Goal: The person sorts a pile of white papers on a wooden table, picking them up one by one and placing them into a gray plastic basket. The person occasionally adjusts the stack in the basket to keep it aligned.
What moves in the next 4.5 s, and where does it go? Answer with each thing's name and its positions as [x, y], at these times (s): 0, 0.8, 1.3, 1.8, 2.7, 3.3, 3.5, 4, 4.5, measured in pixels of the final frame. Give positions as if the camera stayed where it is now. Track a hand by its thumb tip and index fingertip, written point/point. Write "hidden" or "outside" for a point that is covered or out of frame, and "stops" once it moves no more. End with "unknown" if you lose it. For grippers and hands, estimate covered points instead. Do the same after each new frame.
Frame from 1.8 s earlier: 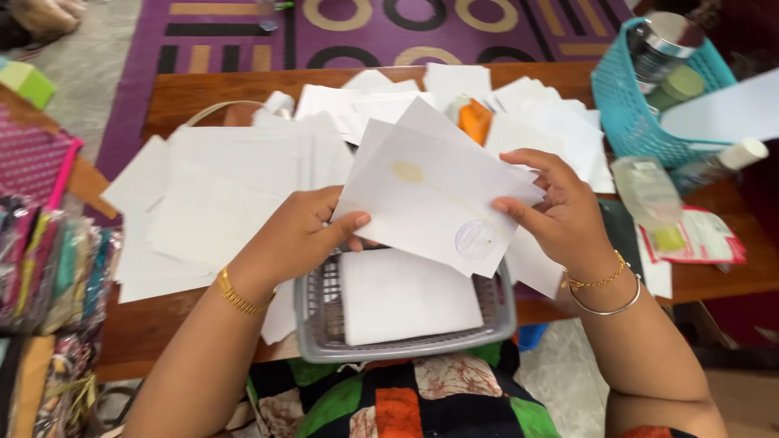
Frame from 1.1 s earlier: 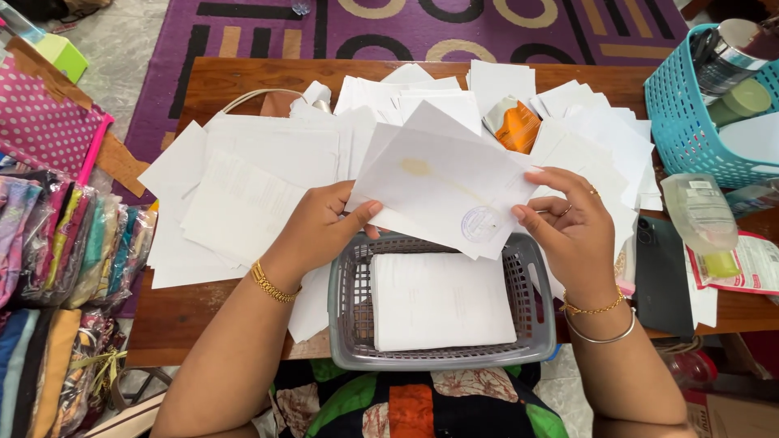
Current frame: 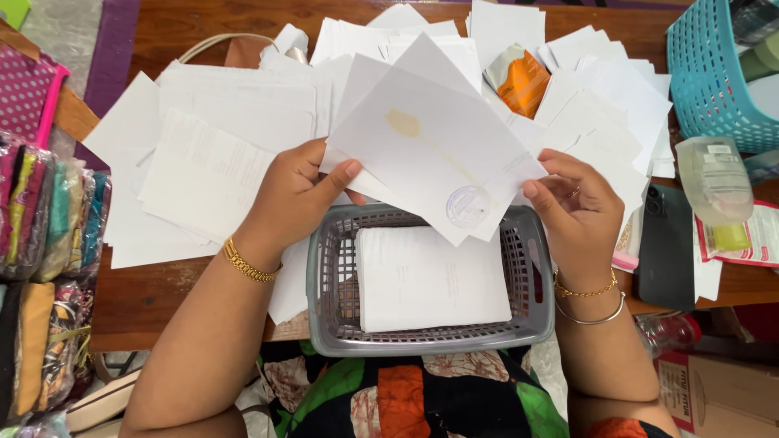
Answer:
white paper with yellow stain and purple stamp: [436, 152] [442, 254] [439, 281] [434, 277] [434, 278] [434, 278] [434, 278] [434, 278] hidden
white paper with faint print: [424, 55] [248, 77] [278, 88] [335, 83] [428, 141] [429, 160] [453, 129] [470, 161] [444, 267]
blank white paper: hidden hidden hidden hidden [385, 71] [372, 96] [350, 112] [337, 97] [329, 96]
left hand: [363, 162]/[364, 179] [206, 89]/[207, 68] [228, 91]/[235, 95] [260, 96]/[264, 91] [347, 154]/[359, 138] [360, 161]/[364, 148] [351, 159]/[355, 144] [289, 120]/[293, 99] [266, 100]/[262, 82]
right hand: [529, 182]/[547, 167] [534, 228]/[536, 214] [522, 251]/[519, 224] [504, 250]/[499, 218] [510, 153]/[553, 100] [510, 155]/[513, 139] [548, 130]/[554, 121] [550, 135]/[553, 124] [506, 223]/[493, 214]

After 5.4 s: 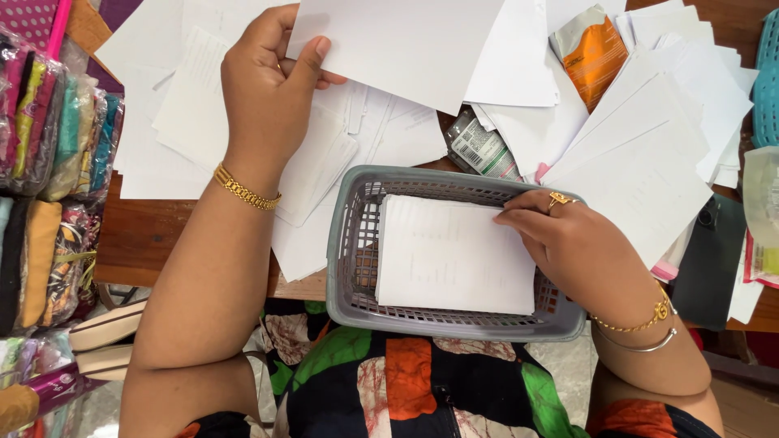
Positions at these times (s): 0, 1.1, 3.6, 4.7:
blank white paper: [396, 43] [484, 52] outside outside
white paper with faint markings: [639, 189] [639, 189] [639, 189] [679, 178]
left hand: [324, 36]/[321, 20] [368, 68]/[364, 45] [251, 107]/[249, 72] [341, 85]/[351, 84]
right hand: [521, 228]/[500, 219] [551, 169]/[573, 111] outside [751, 136]/[746, 133]

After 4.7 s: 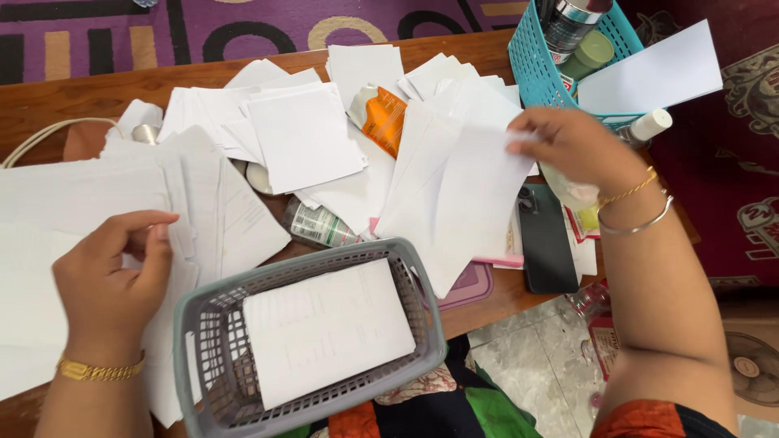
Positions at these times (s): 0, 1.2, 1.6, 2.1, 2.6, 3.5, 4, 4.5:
white paper with faint markings: [477, 195] [309, 270] [259, 218] [319, 264] [316, 335] [270, 331] [302, 312] [305, 313]
left hand: [156, 227]/[167, 222] [283, 240]/[291, 210] [194, 191]/[203, 206] [129, 197]/[177, 199] [232, 223]/[233, 227] [280, 256]/[269, 242] [285, 270]/[274, 246] [286, 271]/[273, 245]
right hand: [511, 146]/[510, 143] [349, 191]/[344, 157] [355, 239]/[355, 179] [384, 231]/[376, 207] [367, 287]/[343, 268] [293, 365]/[249, 383] [284, 388]/[237, 391] [331, 380]/[243, 388]

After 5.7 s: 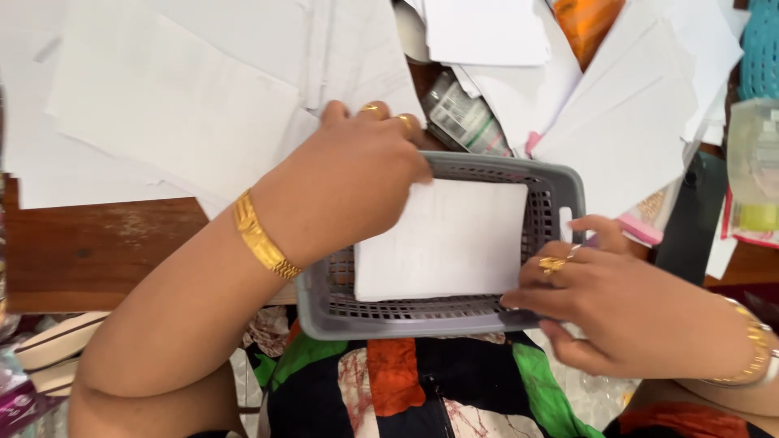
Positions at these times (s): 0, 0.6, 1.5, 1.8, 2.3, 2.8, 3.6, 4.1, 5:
white paper with a block of black text: [484, 29] [484, 29] [484, 29] [484, 29] [484, 29] [484, 29] outside outside [478, 168]
left hand: [376, 171]/[421, 190] [406, 181]/[381, 199] [414, 200]/[374, 201] [417, 201]/[383, 194] [452, 168]/[422, 173] [381, 27]/[377, 23] [400, 50]/[401, 28] outside [421, 78]/[426, 57]
right hand: [542, 329]/[508, 308] [528, 339]/[520, 303] [504, 238]/[511, 201] [491, 258]/[506, 200] [552, 183]/[574, 129] [521, 73]/[528, 27] [706, 5]/outside [558, 125]/[547, 111] [624, 153]/[635, 48]

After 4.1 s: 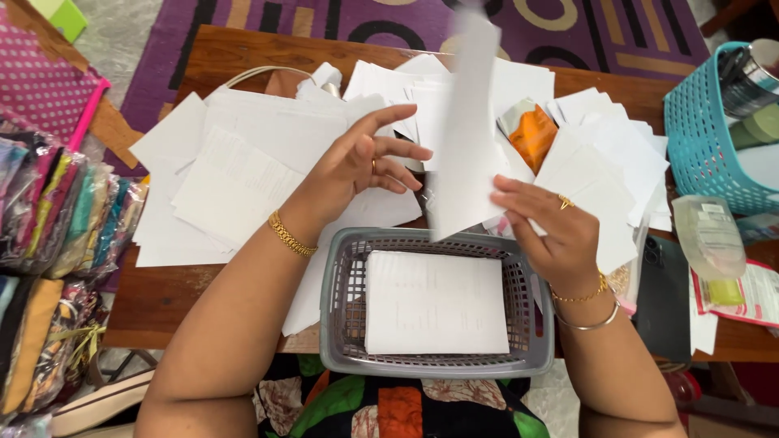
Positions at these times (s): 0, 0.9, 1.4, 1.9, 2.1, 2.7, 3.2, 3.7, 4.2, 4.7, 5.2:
white paper with a block of black text: [465, 128] [427, 230] [432, 283] [423, 289] [423, 290] [419, 291] [421, 291] [423, 295] [427, 294] [425, 302] [425, 302]
left hand: [371, 138]/[410, 112] [409, 180]/[415, 169] [418, 263]/[421, 247] [410, 270]/[407, 269] [399, 258]/[404, 264] [409, 270]/[401, 261] [419, 279]/[389, 273] [424, 280]/[397, 270] [428, 279]/[403, 268] [418, 242]/[417, 221] [405, 233]/[411, 217]
right hand: [504, 209]/[497, 201] [545, 225]/[544, 163] [492, 249]/[487, 238] [493, 268]/[479, 249] [495, 266]/[481, 251] [488, 273]/[483, 254] [465, 286]/[460, 260] [459, 294]/[454, 258] [459, 296]/[451, 257] [497, 232]/[497, 213] [452, 183]/[449, 147]

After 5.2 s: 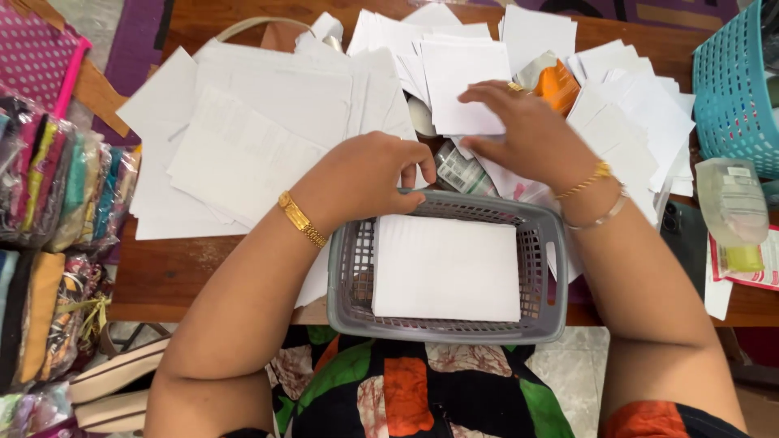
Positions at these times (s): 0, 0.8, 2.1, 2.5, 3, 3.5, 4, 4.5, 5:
white paper with columns of black text: [465, 80] [478, 82] [531, 47] [487, 93] [471, 197] [475, 215] [451, 242] [441, 250] [444, 255]
left hand: [417, 201]/[423, 184] [420, 169]/[419, 157] [423, 152]/[417, 141] [439, 151]/[430, 66] [435, 161]/[453, 155] [433, 186]/[446, 173] [426, 215]/[425, 221] [417, 239]/[397, 231] [414, 243]/[395, 233]
right hand: [466, 147]/[464, 107] [468, 139]/[463, 119] [611, 44]/[595, 67] [468, 183]/[461, 172] [521, 141]/[533, 93] [529, 216]/[514, 183] [502, 249]/[480, 220] [492, 253]/[472, 223] [480, 252]/[473, 226]

